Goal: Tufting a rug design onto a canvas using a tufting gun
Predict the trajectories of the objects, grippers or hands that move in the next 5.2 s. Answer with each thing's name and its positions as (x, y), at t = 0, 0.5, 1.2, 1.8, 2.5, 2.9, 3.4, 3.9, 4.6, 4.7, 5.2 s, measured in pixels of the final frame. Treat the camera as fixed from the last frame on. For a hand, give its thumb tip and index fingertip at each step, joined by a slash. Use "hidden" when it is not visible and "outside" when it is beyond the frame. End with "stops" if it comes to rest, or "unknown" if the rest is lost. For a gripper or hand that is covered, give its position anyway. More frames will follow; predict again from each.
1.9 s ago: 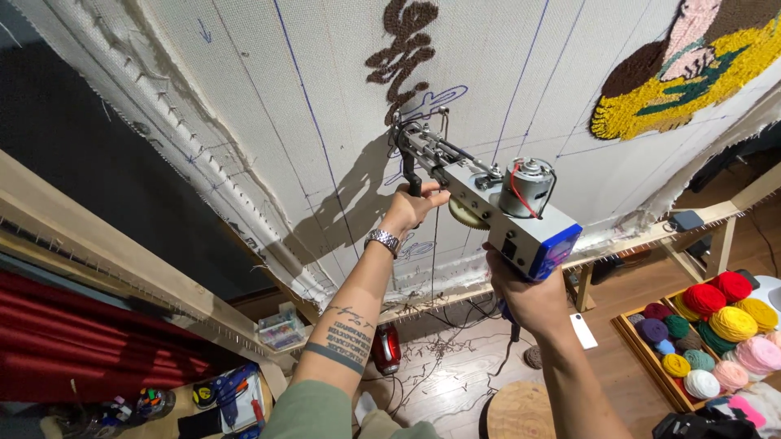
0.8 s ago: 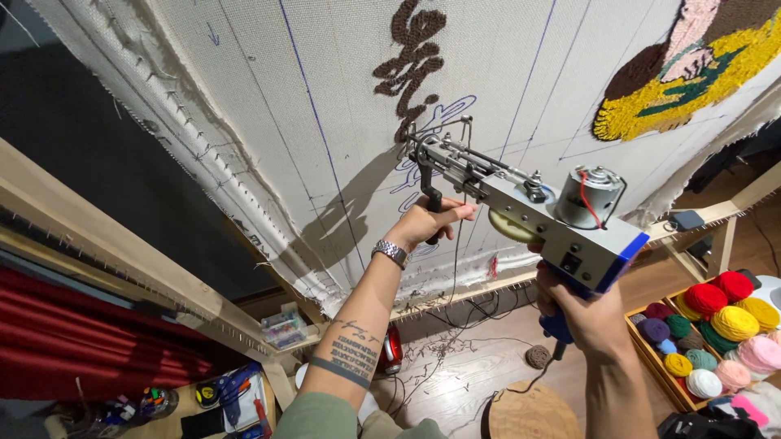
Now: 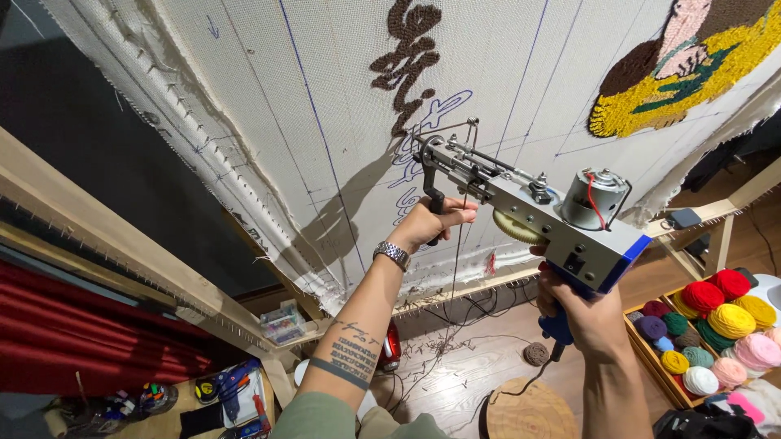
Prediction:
silver and blue tufting gun: (539, 222) (529, 217) (493, 200) (490, 193) (532, 216) (566, 223) (538, 226) (529, 220) (486, 205) (486, 201) (484, 198)
left hand: (475, 216)/(475, 207) (468, 216)/(468, 206) (447, 187)/(442, 183) (441, 175)/(439, 169) (469, 199)/(468, 198) (485, 200)/(481, 206) (477, 215)/(473, 204) (473, 216)/(471, 208) (446, 191)/(437, 184) (443, 188)/(436, 185) (448, 178)/(438, 176)
right hand: (543, 273)/(541, 275) (529, 265)/(527, 270) (486, 251)/(486, 239) (484, 235)/(479, 229) (532, 266)/(529, 260) (565, 283)/(565, 276) (540, 278)/(535, 273) (532, 275)/(525, 265) (493, 261)/(492, 258) (487, 259)/(486, 256) (481, 236)/(477, 230)

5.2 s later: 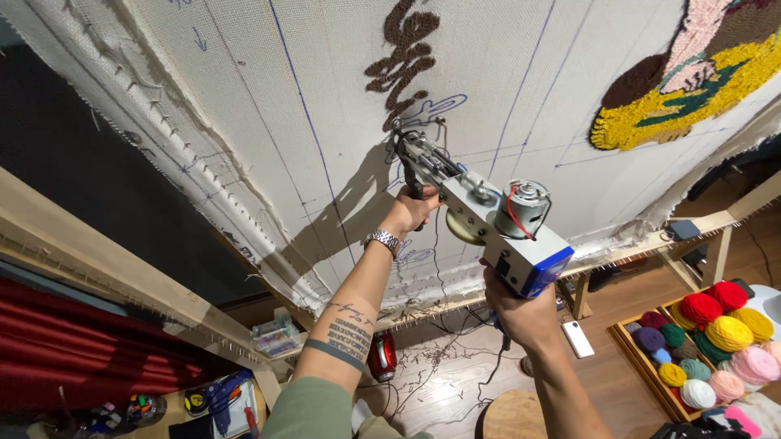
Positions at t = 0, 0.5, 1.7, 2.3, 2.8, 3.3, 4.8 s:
silver and blue tufting gun: (488, 222) (494, 220) (562, 253) (570, 257) (539, 255) (528, 243) (510, 228)
left hand: (450, 196)/(439, 193) (441, 199)/(439, 196) (490, 225)/(484, 218) (496, 236)/(490, 221) (474, 246)/(473, 238) (474, 234)/(468, 224) (464, 212)/(457, 200)
right hand: (487, 270)/(483, 263) (488, 273)/(487, 275) (564, 313)/(558, 304) (573, 319)/(573, 332) (543, 314)/(541, 319) (529, 305)/(529, 306) (517, 288)/(523, 288)

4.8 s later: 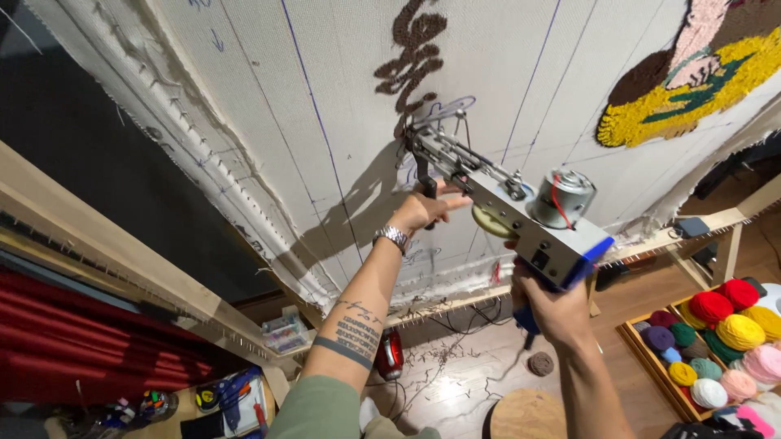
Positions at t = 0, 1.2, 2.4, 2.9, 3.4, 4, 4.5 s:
silver and blue tufting gun: (512, 217) (494, 241) (369, 272) (380, 272) (388, 284) (421, 263) (386, 247)
left hand: (468, 204)/(461, 192) (427, 229)/(435, 233) (319, 281)/(321, 303) (329, 275)/(329, 289) (334, 279)/(341, 292) (363, 260)/(370, 262) (348, 261)/(352, 284)
right hand: (519, 273)/(526, 273) (547, 302)/(525, 281) (407, 160)/(409, 160) (419, 187)/(421, 185) (413, 169)/(412, 170) (469, 295)/(472, 298) (635, 323)/(648, 335)

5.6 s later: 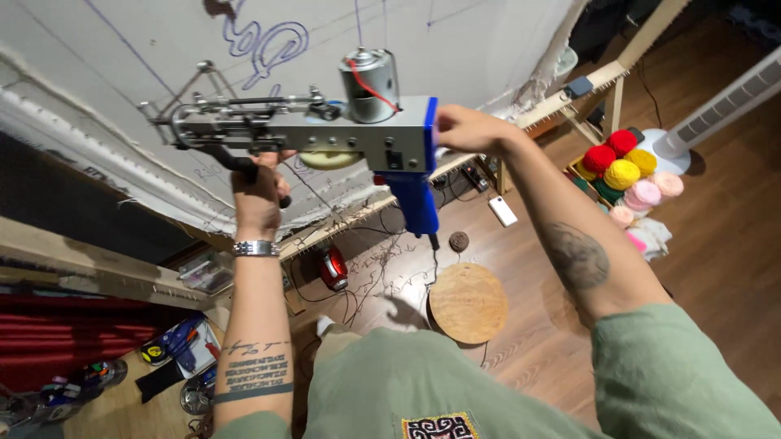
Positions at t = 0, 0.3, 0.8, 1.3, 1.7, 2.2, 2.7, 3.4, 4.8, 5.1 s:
silver and blue tufting gun: (330, 134) (362, 122) (378, 108) (366, 95) (378, 64) (364, 67) (358, 64) (323, 76) (322, 63) (346, 79)
left hand: (269, 149)/(273, 165) (282, 143)/(298, 149) (296, 134)/(300, 135) (294, 115)/(297, 112) (302, 83)/(302, 71) (297, 86)/(298, 73) (297, 85)/(297, 72) (285, 69)/(287, 66) (281, 58)/(273, 48) (295, 76)/(292, 54)
right hand: (409, 145)/(398, 137) (435, 186)/(416, 149) (401, 161)/(407, 161) (376, 140)/(379, 148) (377, 110)/(384, 130) (358, 107)/(366, 128) (350, 103)/(358, 126) (274, 105)/(313, 91) (283, 100)/(295, 118) (317, 125)/(330, 148)

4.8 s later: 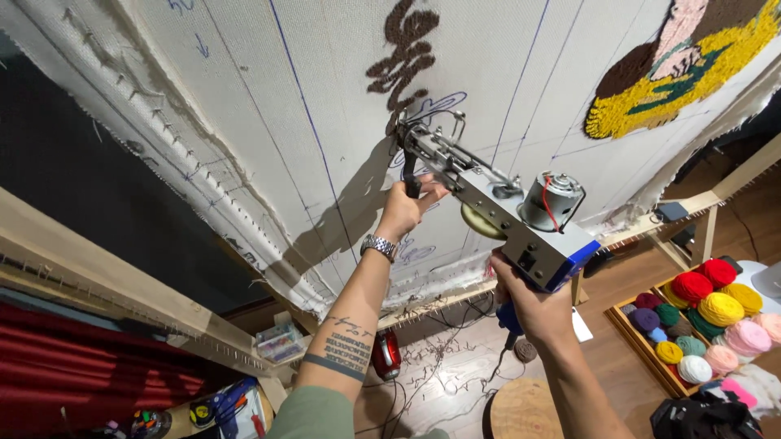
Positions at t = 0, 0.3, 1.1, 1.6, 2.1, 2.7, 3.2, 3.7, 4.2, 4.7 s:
silver and blue tufting gun: (503, 215) (533, 237) (578, 248) (585, 246) (452, 233) (388, 247) (395, 251) (403, 262) stops
left hand: (445, 192)/(435, 180) (467, 217)/(457, 191) (486, 210)/(490, 210) (473, 228)/(461, 195) (392, 241)/(386, 251) (327, 258)/(327, 288) (329, 258)/(323, 289) (336, 265)/(325, 291) stops
right hand: (490, 260)/(496, 277) (524, 291)/(531, 314) (574, 301)/(575, 322) (587, 303)/(593, 300) (493, 268)/(501, 276) (417, 160)/(412, 148) (410, 155)/(406, 142) (412, 162)/(411, 142) stops

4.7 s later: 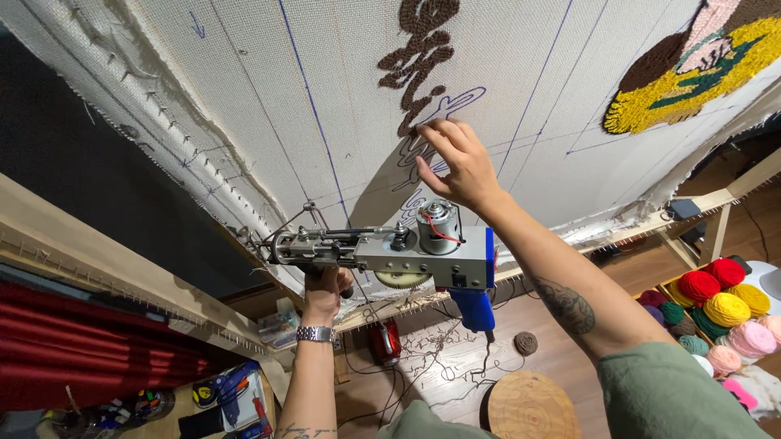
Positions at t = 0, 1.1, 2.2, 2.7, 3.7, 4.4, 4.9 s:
silver and blue tufting gun: (408, 257) (409, 264) (433, 241) (564, 246) (557, 231) (547, 220) (517, 214)
left hand: (339, 259)/(324, 284) (342, 267)/(328, 289) (363, 265)/(363, 288) (465, 246)/(457, 225) (483, 211)/(477, 203) (482, 207)/(467, 193) (458, 189)/(450, 180)
right hand: (416, 155)/(418, 130) (423, 162)/(418, 134) (562, 262)/(494, 255) (575, 306)/(584, 310) (567, 307)/(563, 292) (556, 296)/(555, 278) (524, 277)/(527, 261)

